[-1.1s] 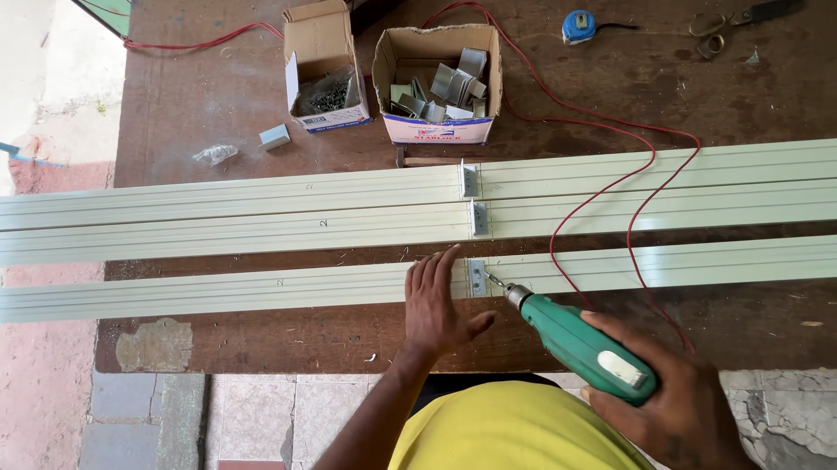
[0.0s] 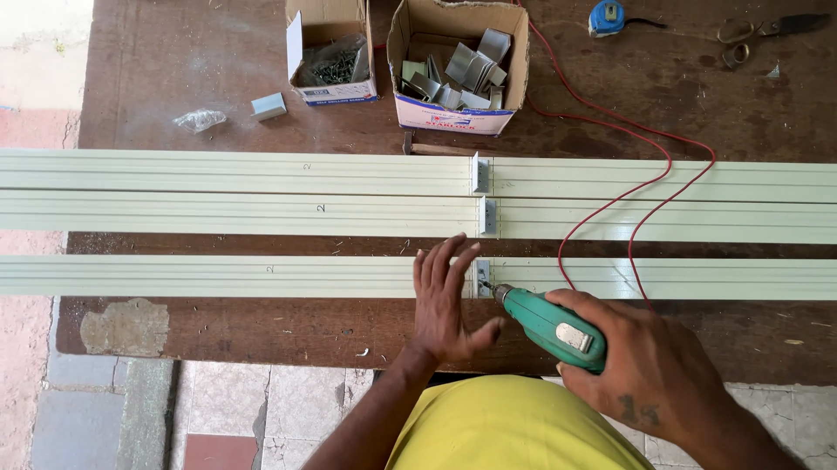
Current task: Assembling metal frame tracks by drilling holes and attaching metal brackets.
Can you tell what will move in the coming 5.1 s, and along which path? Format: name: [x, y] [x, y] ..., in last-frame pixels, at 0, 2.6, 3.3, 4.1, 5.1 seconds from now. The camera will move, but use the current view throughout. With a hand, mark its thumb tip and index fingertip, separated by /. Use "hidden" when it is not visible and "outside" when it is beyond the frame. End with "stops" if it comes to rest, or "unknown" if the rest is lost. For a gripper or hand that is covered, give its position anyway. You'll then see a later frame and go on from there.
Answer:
green electric drill with red cord: [552, 326] [458, 250] [511, 298] [763, 140] [616, 55]
left hand: [504, 315]/[474, 245] [502, 262]/[478, 264] [502, 328]/[498, 258] [413, 303]/[405, 256] [410, 310]/[414, 253]

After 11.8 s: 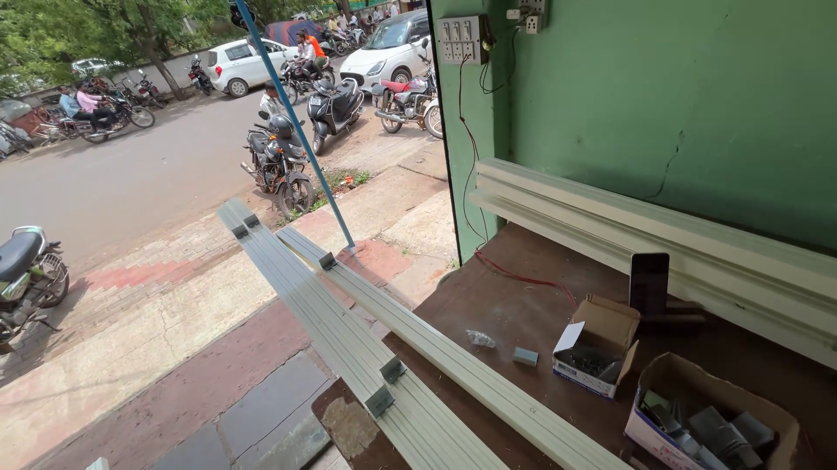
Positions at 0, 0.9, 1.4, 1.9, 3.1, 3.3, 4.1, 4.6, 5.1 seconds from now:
small metal angle bracket: [524, 356] [524, 356] [524, 356] [514, 311] hidden hidden outside stops

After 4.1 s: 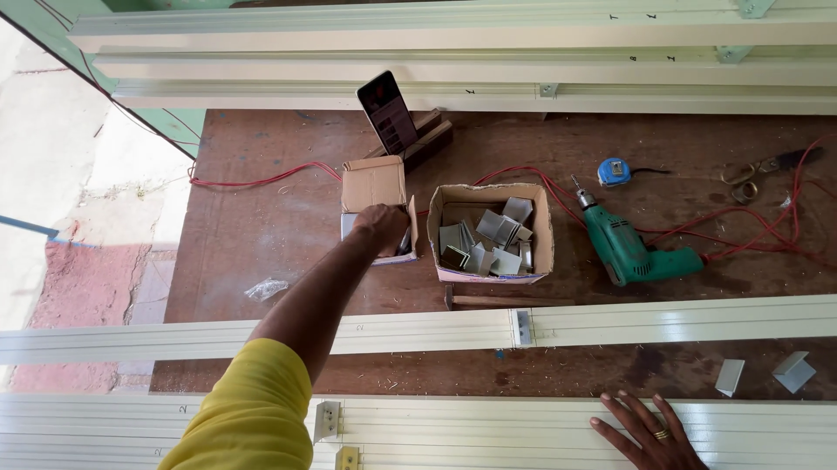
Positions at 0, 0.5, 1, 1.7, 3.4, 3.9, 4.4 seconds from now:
long cream metal track: [327, 419] [327, 419] [327, 419] [327, 419] [327, 419] [327, 419] outside
small bunch of screws: hidden hidden [389, 232] [390, 227] hidden hidden outside
left hand: [387, 241]/[394, 235] [388, 246]/[395, 241] [387, 229]/[399, 224] [383, 222]/[389, 224] [769, 452]/[767, 373] [670, 347]/[680, 327] [795, 459]/[767, 373]
right hand: [605, 469]/[600, 415] [607, 462]/[602, 407] [606, 450]/[599, 404] [609, 449]/[601, 404] unknown

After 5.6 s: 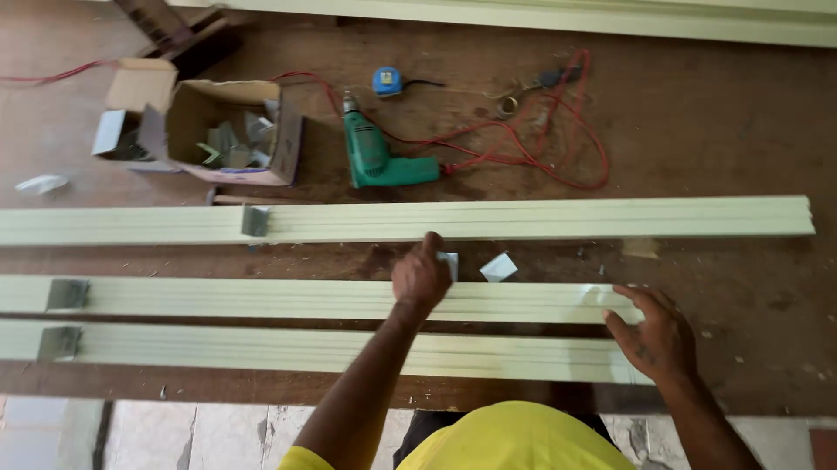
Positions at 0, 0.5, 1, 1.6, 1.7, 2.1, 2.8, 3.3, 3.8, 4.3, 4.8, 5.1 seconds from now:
green electric drill with red cord: [370, 151] [370, 151] [370, 151] [370, 151] [370, 151] [370, 151] [336, 137] [516, 190] outside outside outside outside
long cream metal track: [68, 295] [374, 309] [482, 340] [482, 340] [482, 340] [482, 340] [482, 340] [482, 340] [482, 340] [382, 324] [384, 308] [376, 318]
small metal angle bracket: [498, 268] [541, 295] [646, 321] [668, 320] stops
small metal angle bracket: [447, 266] [447, 266] [447, 266] [447, 266] [447, 266] [471, 269] stops
left hand: [442, 260]/[430, 243] [525, 291]/[520, 275] [597, 297]/[606, 301] [592, 301]/[581, 285] [572, 285]/[553, 273] [469, 261]/[468, 249] [354, 136]/[318, 145] [521, 205]/[485, 186] [596, 273]/[593, 263] [547, 322]/[542, 307] [546, 291]/[538, 272] [532, 331]/[538, 281]
right hand: [605, 313]/[617, 286] [622, 326]/[622, 298] [651, 338]/[647, 313] [657, 336]/[651, 313] [655, 334]/[650, 311] [663, 335]/[659, 312] [718, 379]/[718, 357] [728, 330]/[757, 293] [797, 387]/outside [805, 426]/outside [801, 425]/outside [798, 425]/outside

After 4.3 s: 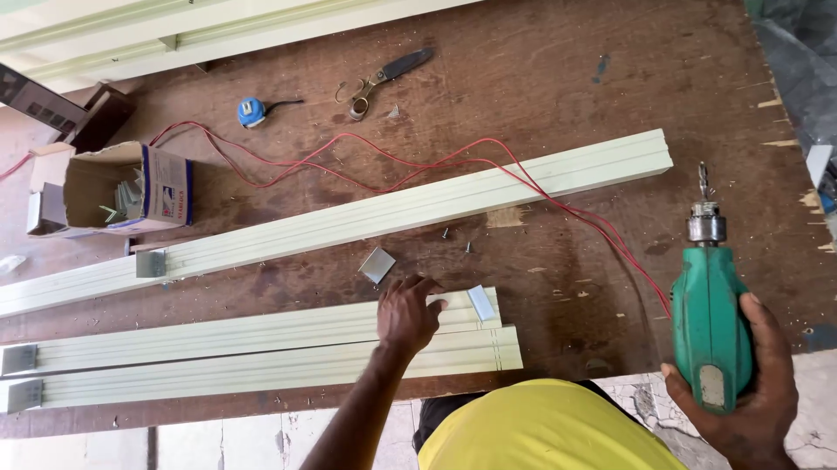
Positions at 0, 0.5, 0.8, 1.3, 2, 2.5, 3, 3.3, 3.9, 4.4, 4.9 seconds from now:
green electric drill with red cord: [711, 320] [690, 313] [689, 318] [680, 317] [668, 321] [639, 342] [581, 367] [586, 371] [589, 346] [574, 339] [551, 328]
small metal angle bracket: [481, 303] [481, 303] [481, 303] [481, 303] [481, 303] [481, 303] [481, 303] [481, 303] [481, 303] [438, 298] [434, 298]
small dark screw: hidden hidden hidden [419, 274] [418, 265] [433, 252] [458, 273] [459, 283] [467, 237] [471, 243] [462, 242]
left hand: [443, 303]/[438, 289] [439, 273]/[428, 256] [431, 315]/[425, 266] [435, 335]/[431, 301] [420, 268]/[413, 267] [438, 256]/[439, 248] [445, 264]/[458, 270] [445, 270]/[456, 276] [476, 312]/[447, 261] [474, 313]/[459, 272] [474, 315]/[463, 272]
right hand: [664, 363]/[749, 299] [654, 363]/[730, 292] [651, 364]/[725, 294] [644, 363]/[713, 294] [641, 370]/[701, 294] [636, 396]/[660, 311] [625, 423]/[594, 334] [629, 425]/[594, 334] [625, 406]/[615, 312] [626, 394]/[608, 303] [612, 378]/[590, 289]

